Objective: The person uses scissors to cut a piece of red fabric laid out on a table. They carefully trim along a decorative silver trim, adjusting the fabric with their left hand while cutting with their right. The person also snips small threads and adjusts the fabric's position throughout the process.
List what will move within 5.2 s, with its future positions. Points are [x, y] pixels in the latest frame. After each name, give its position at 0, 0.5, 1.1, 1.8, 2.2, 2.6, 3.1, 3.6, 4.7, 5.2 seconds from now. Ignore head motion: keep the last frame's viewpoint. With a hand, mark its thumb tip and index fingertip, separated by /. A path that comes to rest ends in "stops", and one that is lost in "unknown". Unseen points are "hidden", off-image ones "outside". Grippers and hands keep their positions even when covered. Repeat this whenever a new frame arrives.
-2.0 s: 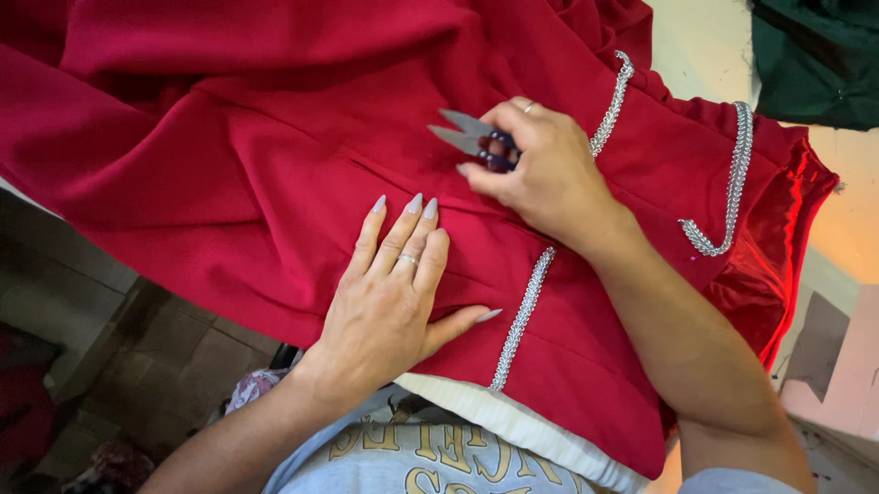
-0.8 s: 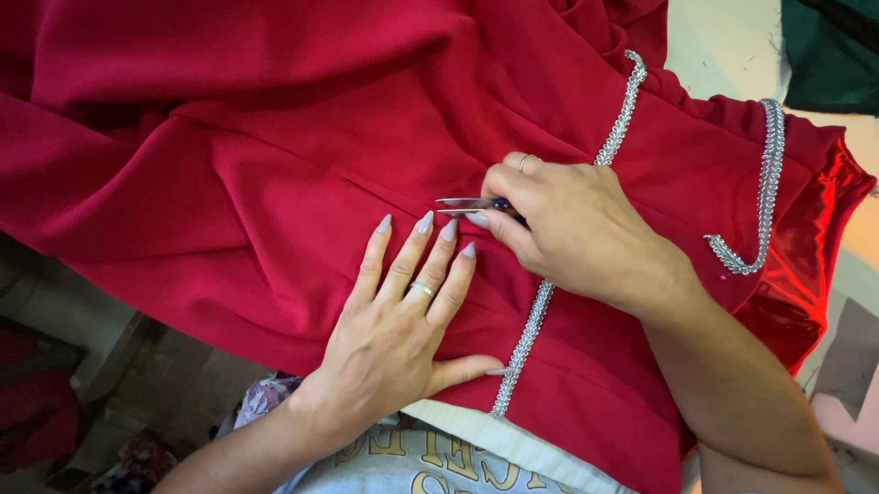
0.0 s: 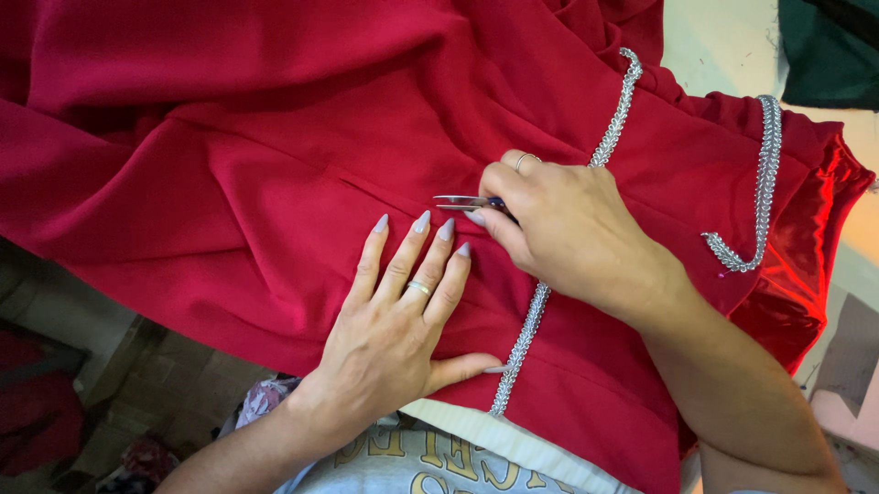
thread snips with dark blue handle: [486, 203] [484, 201] [485, 190] [486, 201] [487, 201] [483, 182] [469, 198] stops
red dress with silver trim: [405, 172] [403, 172] [403, 173] [401, 172] [400, 171] [399, 172] [383, 170] stops
right hand: [475, 210]/[498, 203] [476, 209]/[501, 199] [479, 203]/[498, 191] [473, 213]/[495, 202] [473, 213]/[492, 201] [467, 203]/[481, 185] [449, 220]/[438, 189] [452, 223]/[443, 189] stops

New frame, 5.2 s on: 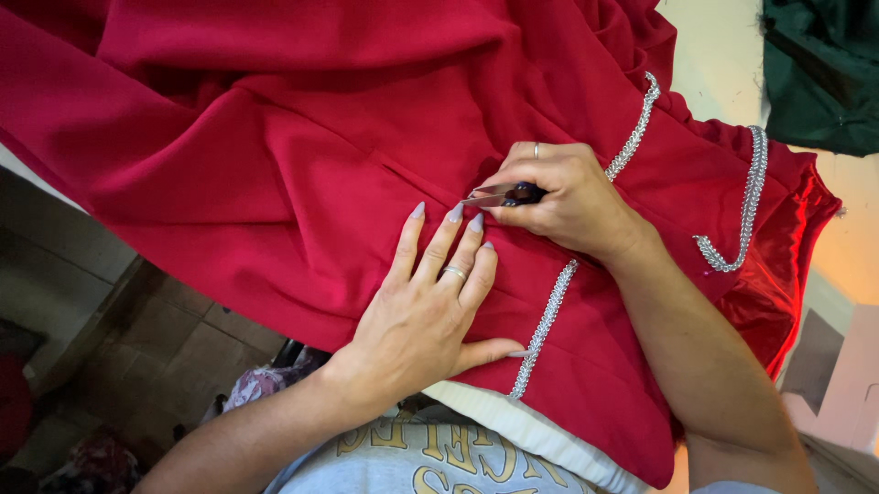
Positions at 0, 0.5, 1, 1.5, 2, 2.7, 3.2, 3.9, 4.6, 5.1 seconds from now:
thread snips with dark blue handle: [507, 195] [509, 197] [506, 198] [505, 197] [506, 198] [506, 197] [525, 174] [533, 203] [527, 206] [530, 199]
right hand: [481, 215]/[478, 189] [485, 219]/[475, 189] [484, 217]/[475, 190] [483, 213]/[477, 188] [486, 217]/[475, 190] [483, 214]/[478, 191] [498, 180]/[499, 158] [517, 212]/[540, 201] [512, 213]/[533, 203] [515, 208]/[541, 200]

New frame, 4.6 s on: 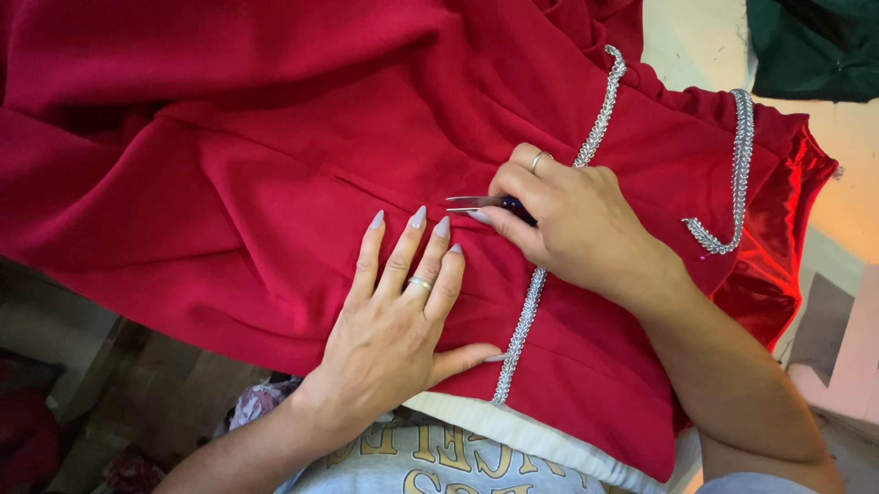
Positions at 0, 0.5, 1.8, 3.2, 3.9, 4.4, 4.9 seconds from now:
thread snips with dark blue handle: [496, 203] [498, 195] [505, 181] [628, 244] [699, 233] [622, 289] [690, 276]
red dress with silver trim: [396, 165] [396, 164] [391, 164] [405, 170] [425, 172] [430, 144] [426, 158]
left hand: [508, 355]/[457, 251] [507, 354]/[458, 250] [508, 354]/[458, 250] [548, 371]/[518, 262] [542, 405]/[549, 289] [522, 330]/[490, 193] [552, 406]/[556, 278]
right hand: [480, 212]/[502, 199] [483, 206]/[510, 194] [487, 199]/[511, 183] [599, 279]/[614, 235] [660, 267]/[694, 260] [601, 326]/[623, 305] [675, 311]/[667, 316]

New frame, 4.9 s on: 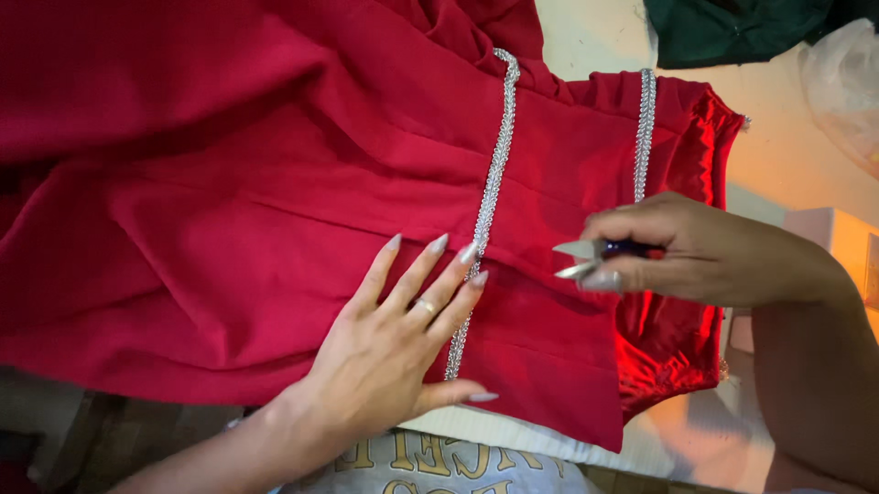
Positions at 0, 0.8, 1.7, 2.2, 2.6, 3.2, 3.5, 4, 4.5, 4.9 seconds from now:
thread snips with dark blue handle: [604, 252] [513, 240] [610, 300] [588, 296] [595, 397] [588, 359] [615, 362] [625, 367] [623, 366] [637, 363]
red dress with silver trim: [336, 178] [346, 172] [347, 181] [359, 172] [375, 230] [373, 215] [396, 211] [388, 221] [387, 223] [379, 226]
left hand: [493, 395]/[483, 273] [494, 386]/[454, 266] [383, 272]/[344, 222] [381, 242]/[371, 212] [358, 316]/[375, 292] [358, 279]/[371, 269] [416, 348]/[444, 289] [487, 426]/[489, 328] [508, 455]/[520, 341] [502, 438]/[500, 342]
right hand: [592, 288]/[591, 292] [530, 234]/[510, 232] [604, 285]/[594, 264] [598, 264]/[576, 247] [615, 342]/[583, 339] [607, 307]/[569, 303] [627, 309]/[606, 308] [625, 332]/[611, 313] [605, 349]/[607, 312] [638, 310]/[613, 311]

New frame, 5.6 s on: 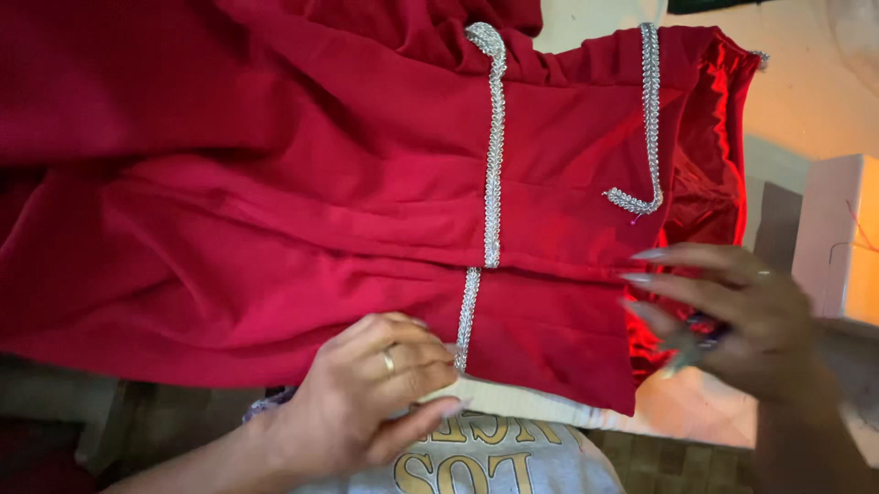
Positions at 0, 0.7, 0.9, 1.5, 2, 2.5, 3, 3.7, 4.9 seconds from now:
thread snips with dark blue handle: [694, 339] [540, 329] [598, 260] [521, 235] [519, 233] [506, 255] [511, 204] [491, 216] [504, 226]
red dress with silver trim: [350, 172] [339, 179] [344, 168] [343, 175] [345, 174] [343, 172] stops
left hand: [465, 404]/[460, 371] [437, 231]/[425, 264] [448, 246]/[452, 239] [446, 261]/[438, 291] [444, 262]/[434, 294] [445, 263]/[429, 299] [441, 266]/[427, 290] [447, 266]/[421, 295] [437, 262]/[428, 283]
right hand: [630, 311]/[634, 278] [543, 304]/[539, 278] [548, 269]/[542, 239] [505, 246]/[541, 245] [507, 244]/[545, 242] [502, 260]/[538, 247] [522, 217]/[520, 203] [474, 241]/[523, 209] [471, 257]/[537, 232]

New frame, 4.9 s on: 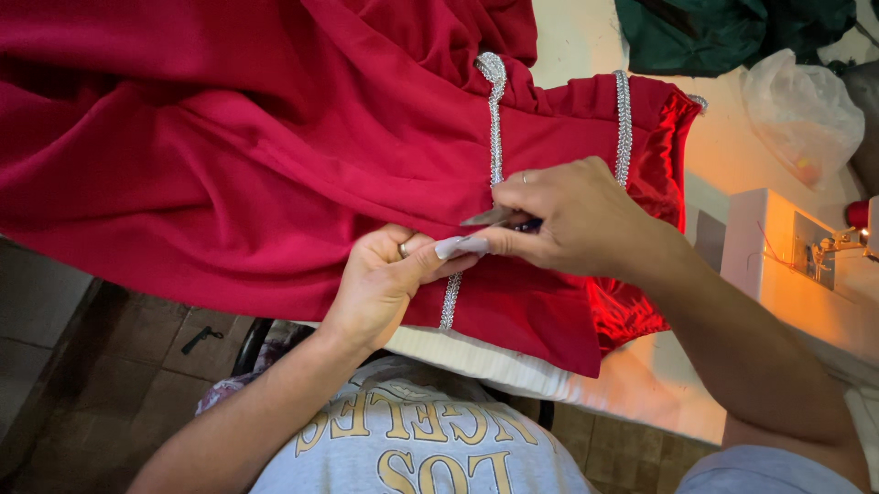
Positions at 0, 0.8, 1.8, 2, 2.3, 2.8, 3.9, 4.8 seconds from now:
thread snips with dark blue handle: [505, 218] [518, 214] [602, 157] [556, 187] [519, 210] [470, 204] [490, 151] [755, 87]
red dress with silver trim: [360, 158] [361, 157] [358, 159] [357, 158] [347, 158] [346, 148] [349, 148] [339, 148]
left hand: [445, 247]/[435, 267] [450, 248]/[434, 275] [448, 250]/[441, 246] [449, 250]/[441, 247] [447, 230]/[447, 237] [457, 247]/[464, 250] [453, 253]/[460, 255] [427, 193]/[438, 251]
right hand: [475, 244]/[533, 225] [501, 244]/[532, 221] [584, 124]/[593, 159] [506, 231]/[522, 183] [476, 254]/[494, 218] [468, 210]/[495, 193] [454, 182]/[496, 163] [720, 162]/[739, 35]

